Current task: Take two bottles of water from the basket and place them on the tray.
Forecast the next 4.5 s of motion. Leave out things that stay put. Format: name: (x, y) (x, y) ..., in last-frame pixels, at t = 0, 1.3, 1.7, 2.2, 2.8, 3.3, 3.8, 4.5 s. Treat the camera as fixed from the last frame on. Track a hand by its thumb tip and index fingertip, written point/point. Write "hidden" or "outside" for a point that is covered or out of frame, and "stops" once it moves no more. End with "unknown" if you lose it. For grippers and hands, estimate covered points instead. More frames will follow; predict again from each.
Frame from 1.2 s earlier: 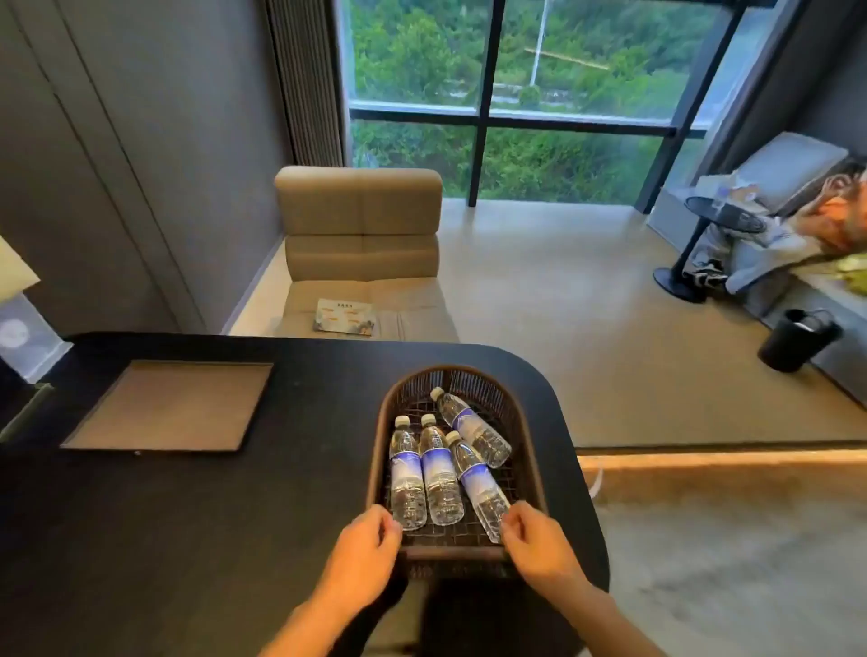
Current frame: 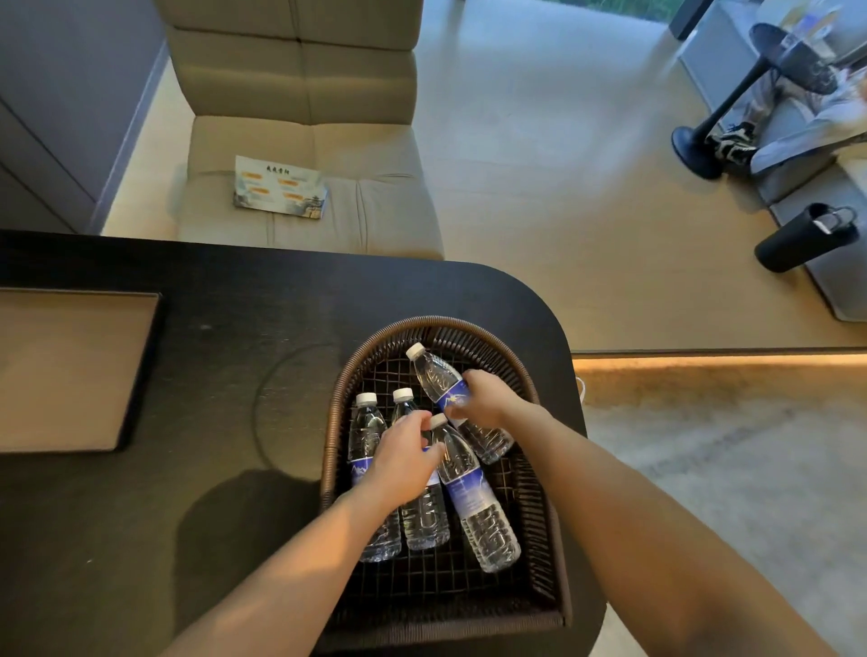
clear water bottle with blue label: (459, 402) (509, 435) (499, 480) (289, 643) outside outside outside outside
clear water bottle with blue label: (473, 496) (471, 529) (441, 525) (160, 647) outside outside outside outside
left hand: (441, 441)/(430, 410) (474, 529)/(447, 460) (452, 548)/(426, 487) outside/(104, 594) outside outside outside outside
right hand: (448, 414)/(460, 394) (494, 451)/(510, 409) (485, 499)/(508, 446) outside/(325, 574) outside outside outside outside

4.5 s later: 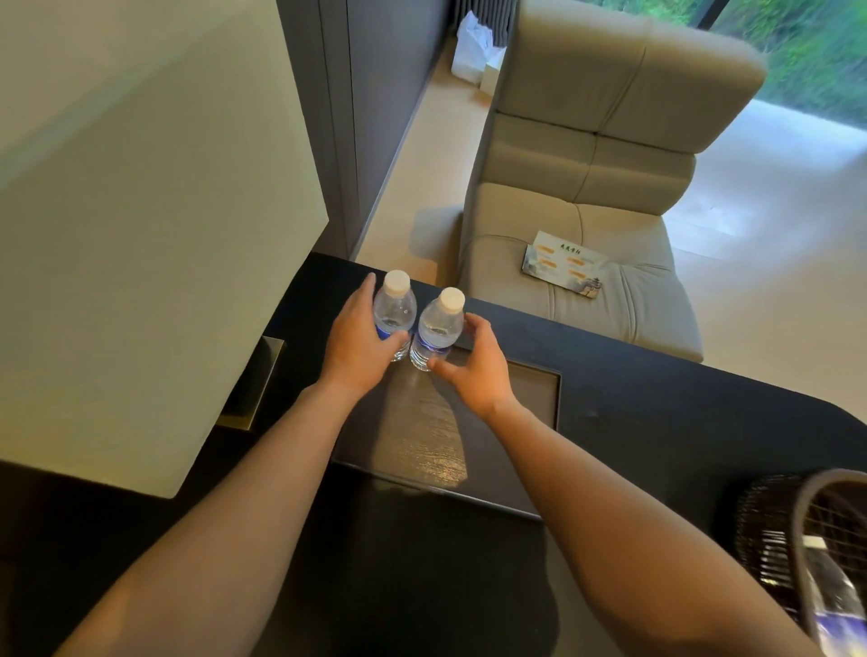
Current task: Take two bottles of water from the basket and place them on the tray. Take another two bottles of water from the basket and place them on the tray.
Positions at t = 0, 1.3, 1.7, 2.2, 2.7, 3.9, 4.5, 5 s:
clear water bottle with blue label: (836, 607) (836, 607) (824, 644) (805, 634) outside (473, 541) (376, 382) (386, 357)
clear water bottle with blue label: (844, 621) (844, 621) (853, 642) (854, 638) outside (565, 534) (433, 388) (429, 369)
left hand: (405, 334)/(376, 277) outside outside/(807, 605) (842, 617)/(786, 583) outside (504, 560)/(464, 500) (392, 401)/(361, 351) (404, 378)/(379, 329)
right hand: (428, 363)/(464, 318) outside outside outside/(859, 612) outside (563, 565)/(585, 507) (419, 402)/(448, 362) (413, 383)/(445, 347)

